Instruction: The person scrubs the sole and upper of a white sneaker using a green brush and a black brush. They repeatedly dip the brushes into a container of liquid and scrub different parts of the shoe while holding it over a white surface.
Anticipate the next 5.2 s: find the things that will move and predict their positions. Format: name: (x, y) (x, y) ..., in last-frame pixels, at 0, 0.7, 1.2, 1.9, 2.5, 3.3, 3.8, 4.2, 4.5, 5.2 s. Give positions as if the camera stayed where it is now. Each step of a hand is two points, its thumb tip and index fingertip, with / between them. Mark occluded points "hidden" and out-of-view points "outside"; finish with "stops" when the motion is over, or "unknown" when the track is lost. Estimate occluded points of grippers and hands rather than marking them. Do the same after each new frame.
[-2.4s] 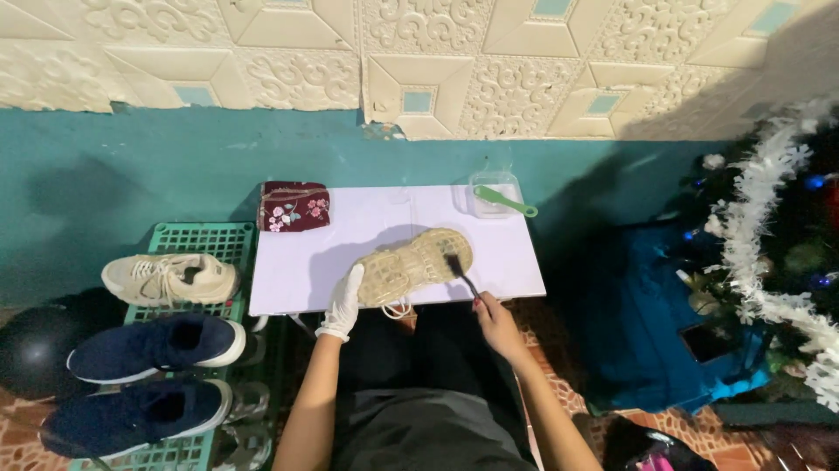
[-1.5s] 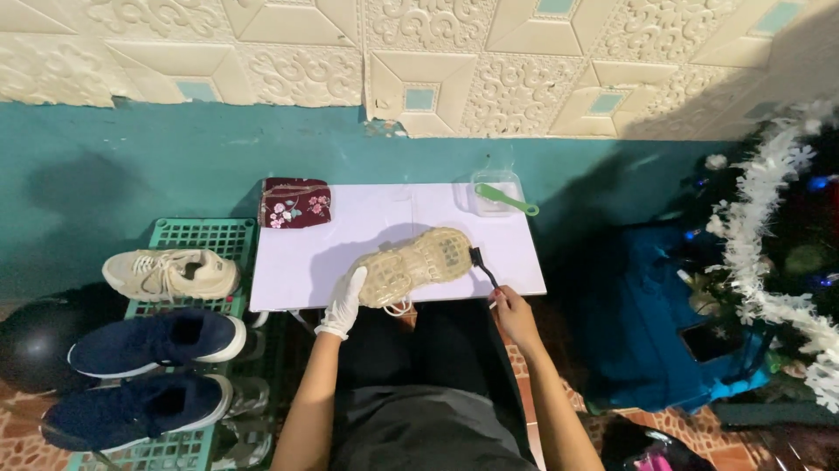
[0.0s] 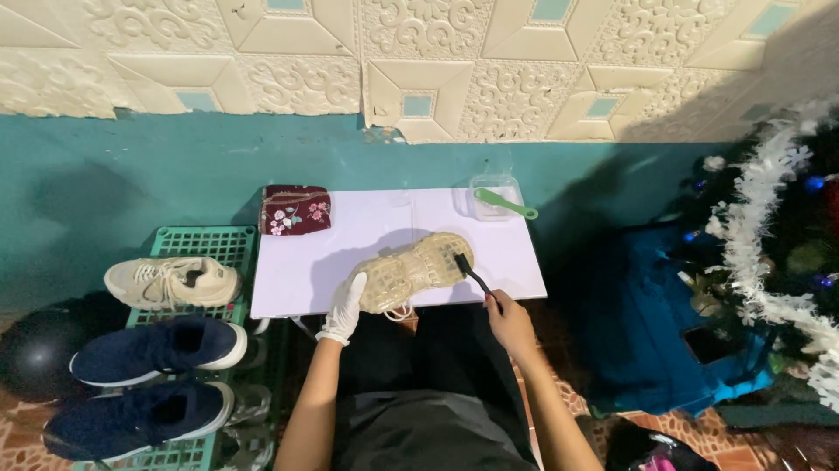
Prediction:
right hand: (490, 298)/(484, 300) (491, 298)/(490, 294) (495, 297)/(489, 292) (490, 299)/(482, 293) (496, 297)/(490, 288) (495, 298)/(488, 290) (492, 300)/(483, 293) (499, 297)/(492, 288) (496, 300)/(488, 289) (501, 298)/(492, 276)

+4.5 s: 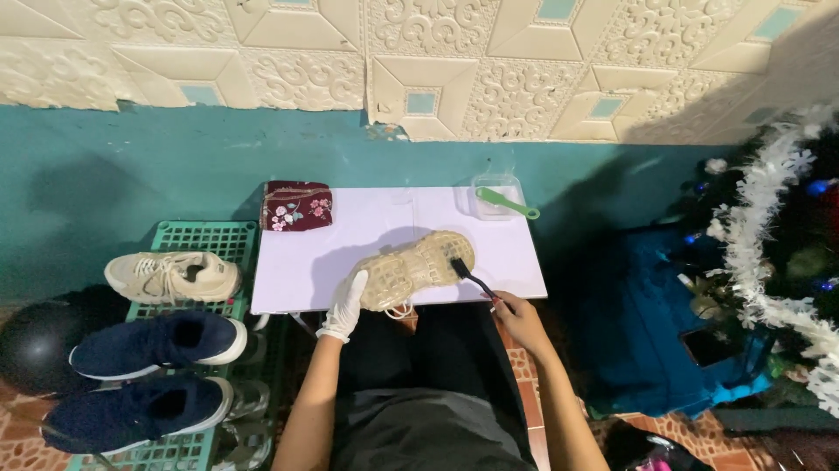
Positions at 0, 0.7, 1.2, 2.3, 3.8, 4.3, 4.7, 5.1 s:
black brush: (477, 281) (484, 275) (475, 275) (476, 267) (486, 244) (461, 247) (460, 251) (457, 270)
right hand: (495, 299)/(488, 289) (501, 297)/(492, 275) (498, 297)/(489, 281) (499, 290)/(487, 269) (506, 260)/(493, 247) (481, 267)/(468, 251) (480, 275)/(471, 257) (472, 288)/(465, 269)

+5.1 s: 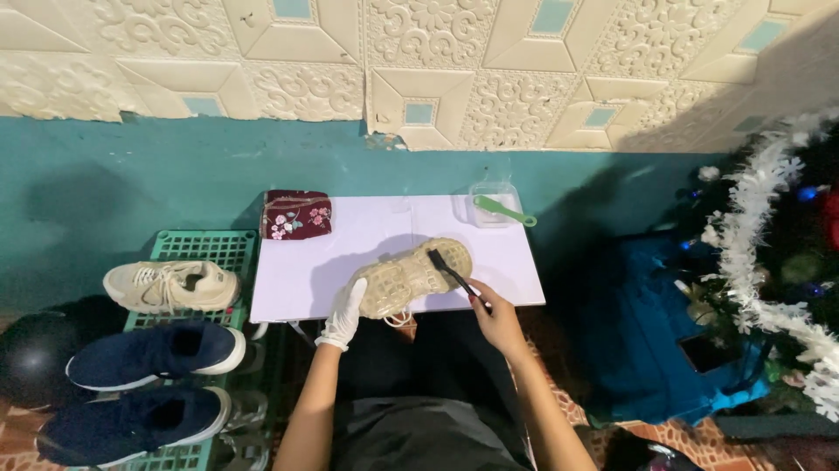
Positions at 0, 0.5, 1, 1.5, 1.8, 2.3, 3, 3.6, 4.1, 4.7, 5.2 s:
black brush: (456, 277) (469, 282) (471, 291) (476, 287) (487, 282) (486, 280) (473, 286) (468, 291) (474, 292) (487, 292) (482, 293)
right hand: (471, 295)/(465, 276) (487, 303)/(478, 284) (493, 309)/(482, 289) (499, 306)/(490, 287) (506, 303)/(497, 286) (505, 301)/(496, 283) (496, 307)/(486, 286) (494, 312)/(482, 295) (497, 308)/(487, 291) (508, 312)/(500, 300) (506, 309)/(494, 293)

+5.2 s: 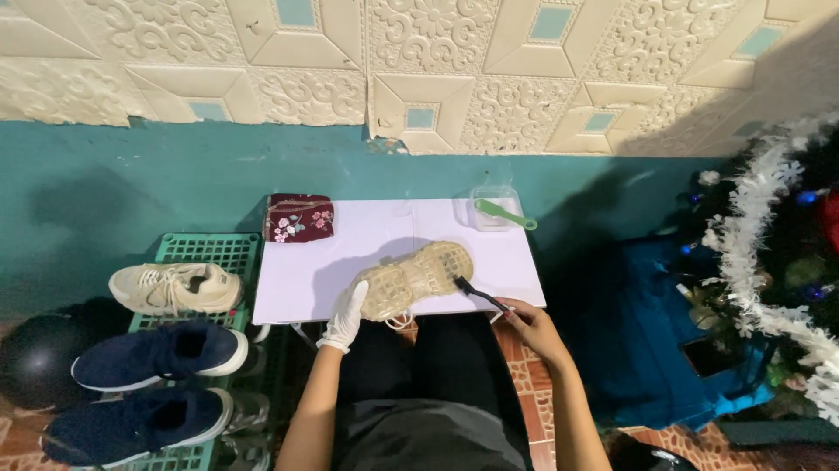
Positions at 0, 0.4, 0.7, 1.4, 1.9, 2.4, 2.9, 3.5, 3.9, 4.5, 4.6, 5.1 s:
black brush: (482, 296) (493, 286) (485, 291) (485, 292) (486, 291) (492, 286) (491, 283) (470, 294) (457, 286) (458, 291) stops
right hand: (506, 311)/(495, 296) (511, 307)/(502, 290) (506, 309)/(495, 293) (504, 310)/(498, 295) (505, 307)/(499, 293) (513, 306)/(507, 292) (509, 306)/(502, 290) (495, 312)/(485, 293) (476, 307)/(466, 291) (481, 310)/(470, 293) stops

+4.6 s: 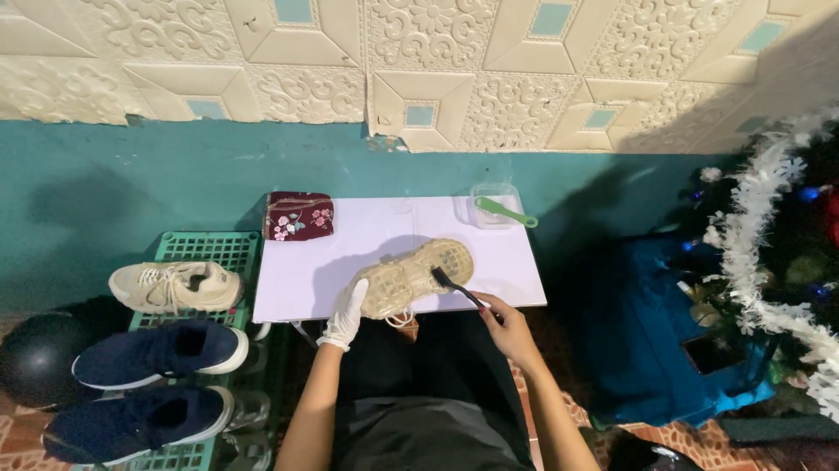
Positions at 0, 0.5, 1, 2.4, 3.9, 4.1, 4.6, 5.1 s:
black brush: (460, 289) (461, 293) (462, 292) (463, 292) (459, 295) (454, 294) (450, 299) (439, 297)
right hand: (482, 307)/(471, 290) (485, 312)/(473, 293) (488, 310)/(476, 291) (487, 310)/(476, 292) (484, 311)/(473, 293) (477, 313)/(468, 296) (476, 316)/(463, 298) (462, 313)/(451, 296)

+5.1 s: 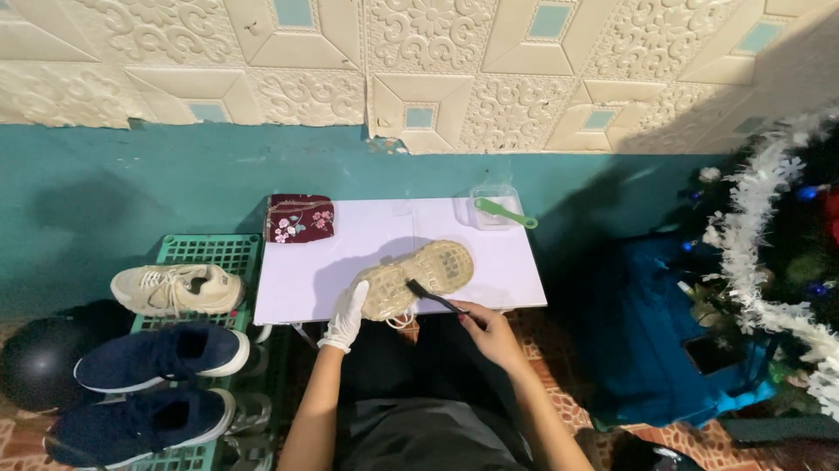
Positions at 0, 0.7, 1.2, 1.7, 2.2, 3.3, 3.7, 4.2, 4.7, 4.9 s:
black brush: (438, 298) (434, 284) (493, 224) (498, 215) stops
green brush: (503, 212) (503, 212) (503, 212) (500, 213) (507, 188) (525, 198) (525, 211) (541, 207) (488, 243) (445, 277)
right hand: (461, 315)/(450, 297) (458, 304)/(448, 288) (507, 237)/(503, 229) (525, 217)/(526, 224) (530, 207)/(531, 209) (549, 219)/(551, 208) (547, 236)/(551, 223) (551, 237)/(552, 229) (499, 282)/(497, 269) (469, 304)/(462, 296)

